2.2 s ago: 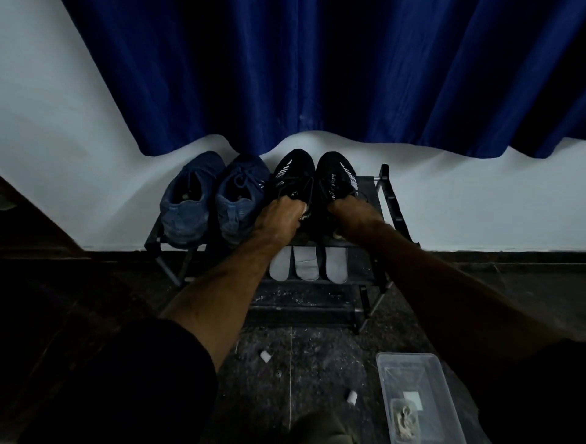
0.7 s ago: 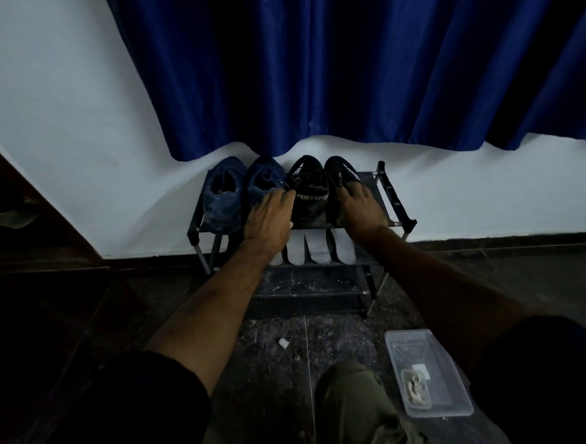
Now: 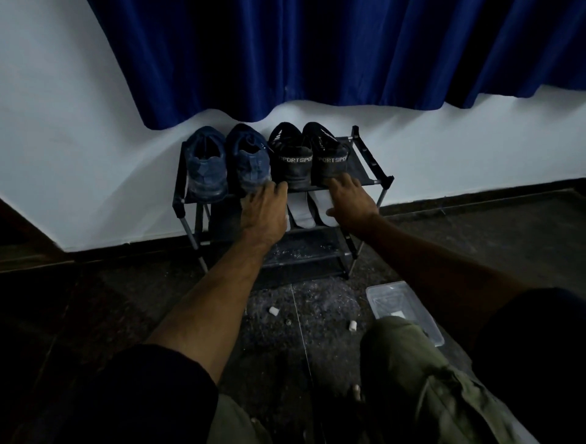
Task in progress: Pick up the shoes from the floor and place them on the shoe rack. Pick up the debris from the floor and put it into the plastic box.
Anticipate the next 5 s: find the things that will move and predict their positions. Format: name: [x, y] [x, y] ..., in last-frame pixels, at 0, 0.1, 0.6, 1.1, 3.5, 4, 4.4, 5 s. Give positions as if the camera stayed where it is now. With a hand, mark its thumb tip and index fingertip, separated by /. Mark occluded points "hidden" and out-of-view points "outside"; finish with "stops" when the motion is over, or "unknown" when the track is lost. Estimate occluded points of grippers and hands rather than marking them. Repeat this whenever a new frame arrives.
small white debris piece: [353, 326] [353, 326] [353, 326] [353, 326] hidden [341, 305] [388, 295] [419, 329]
left hand: [282, 214]/[281, 184] [289, 217]/[287, 184] [318, 251]/[314, 217] [322, 275]/[315, 243] [289, 319]/[282, 314] [321, 307]/[318, 307] [368, 295]/[365, 291] [396, 313]/[394, 308]
right hand: [328, 212]/[329, 181] [331, 215]/[335, 183] [366, 241]/[371, 218] [367, 265]/[366, 245] [322, 312]/[320, 312] [340, 308]/[339, 305] [385, 295]/[386, 294] [418, 331]/[416, 330]

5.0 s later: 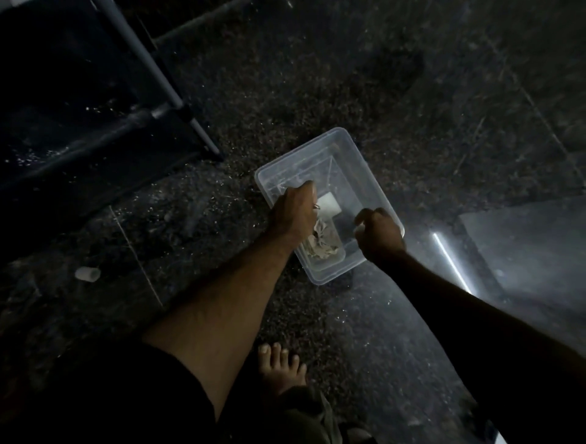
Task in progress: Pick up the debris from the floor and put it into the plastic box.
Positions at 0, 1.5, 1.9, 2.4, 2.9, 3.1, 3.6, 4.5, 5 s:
small white debris piece: [87, 274] [87, 274] [89, 273] [106, 258] [192, 214] [279, 196] [346, 213] hidden hidden
left hand: [316, 209]/[312, 199] [94, 273]/[105, 270] [75, 278]/[69, 276] [104, 255]/[102, 260] [192, 221]/[174, 197] [234, 216]/[220, 183] [273, 226]/[264, 196] [260, 229]/[251, 199] [260, 215]/[254, 185]
right hand: [360, 227]/[357, 224] [158, 234]/[158, 225] [138, 248]/[139, 242] [151, 250]/[160, 244] [180, 212]/[191, 207] [269, 196]/[275, 188] [345, 216]/[343, 206] [320, 203]/[313, 196] [325, 188]/[321, 183]

